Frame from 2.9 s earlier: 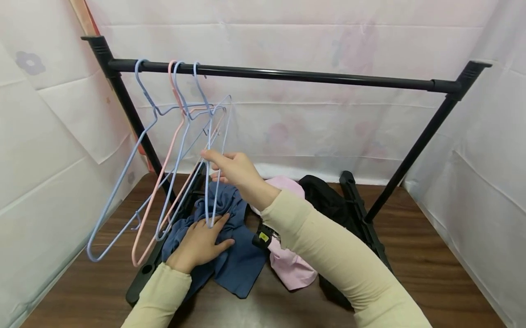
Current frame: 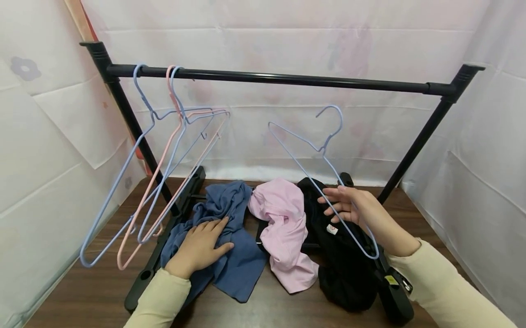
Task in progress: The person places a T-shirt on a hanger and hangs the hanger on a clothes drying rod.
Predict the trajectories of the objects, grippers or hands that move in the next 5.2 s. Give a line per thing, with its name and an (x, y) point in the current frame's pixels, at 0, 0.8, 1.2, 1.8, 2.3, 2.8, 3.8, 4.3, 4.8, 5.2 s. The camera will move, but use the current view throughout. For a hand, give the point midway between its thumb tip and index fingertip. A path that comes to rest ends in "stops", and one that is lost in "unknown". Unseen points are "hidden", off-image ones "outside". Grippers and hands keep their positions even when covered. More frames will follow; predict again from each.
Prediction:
light blue hanger: (321, 171) (352, 201) (360, 211) (366, 217) (369, 219) stops
left hand: (223, 232) (223, 231) (224, 230) (248, 222) (280, 216) (311, 207) (338, 227) (329, 230) (319, 210) (314, 200)
right hand: (323, 188) (355, 216) (361, 226) (365, 230) (370, 234) (373, 236) stops

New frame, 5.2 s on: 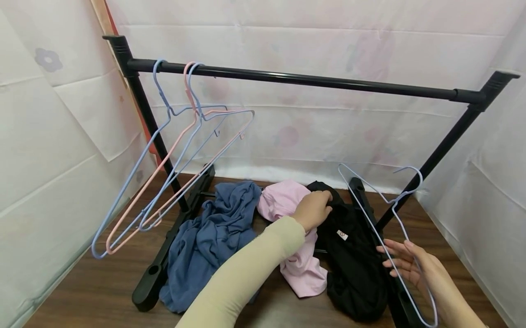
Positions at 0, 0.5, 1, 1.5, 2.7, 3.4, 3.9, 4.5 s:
light blue hanger: (387, 227) (386, 229) (384, 231) (383, 233) (380, 236) (383, 236) (382, 236) (373, 240)
left hand: (325, 204) (321, 213) (315, 197) (307, 193) (322, 210) (315, 192) (304, 173) (298, 166)
right hand: (388, 244) (388, 246) (386, 248) (386, 250) (382, 252) (388, 254) (390, 257) (383, 259)

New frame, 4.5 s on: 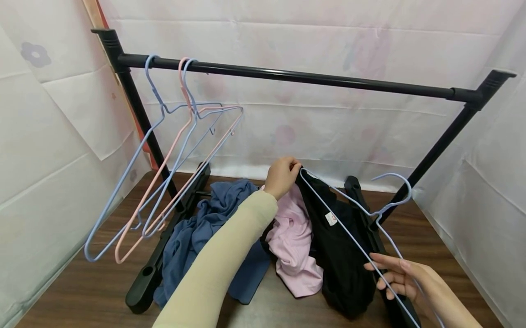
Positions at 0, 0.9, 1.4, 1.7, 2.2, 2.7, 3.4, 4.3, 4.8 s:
light blue hanger: (371, 239) (371, 230) (370, 225) (367, 222) (365, 220) (362, 219) (360, 218) (358, 218) (354, 219)
left hand: (294, 165) (316, 161) (326, 168) (331, 174) (342, 181) (347, 190) (352, 203) (345, 181) (343, 191)
right hand: (380, 258) (376, 249) (374, 243) (371, 241) (368, 238) (366, 237) (363, 236) stops

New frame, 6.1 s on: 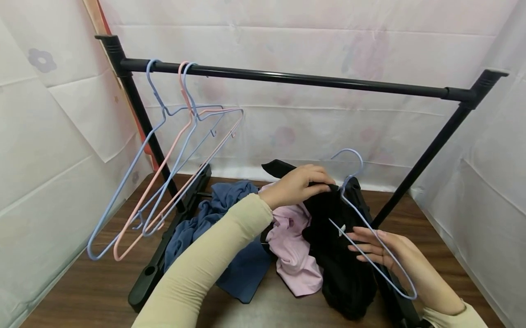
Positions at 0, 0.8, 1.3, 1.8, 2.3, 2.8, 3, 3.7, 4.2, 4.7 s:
light blue hanger: (339, 210) (328, 199) (323, 195) (318, 192) (312, 189) (307, 189) (307, 189) (309, 193) (314, 199) (315, 200)
black T-shirt: (335, 239) (336, 237) (335, 236) (334, 236) (338, 237) (344, 237) (347, 236) (350, 239) (348, 240) (346, 238)
left hand: (327, 188) (314, 178) (310, 177) (305, 175) (299, 172) (296, 173) (295, 175) (296, 179) (301, 183) (302, 184)
right hand: (359, 231) (346, 240) (337, 256) (346, 260) (365, 261) (380, 258) (387, 255) (393, 249) (371, 241) (362, 231)

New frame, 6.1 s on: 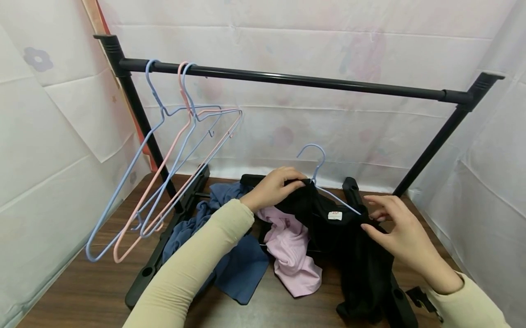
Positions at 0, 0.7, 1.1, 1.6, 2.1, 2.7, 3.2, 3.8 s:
light blue hanger: (312, 200) (313, 200) (309, 196) (316, 195) (319, 191) (326, 187) (329, 186) (322, 182)
left hand: (300, 184) (300, 184) (296, 179) (303, 179) (295, 174) (286, 167) (287, 165) (282, 163)
right hand: (358, 215) (361, 225) (371, 224) (360, 220) (365, 210) (373, 207) (368, 210) (383, 214)

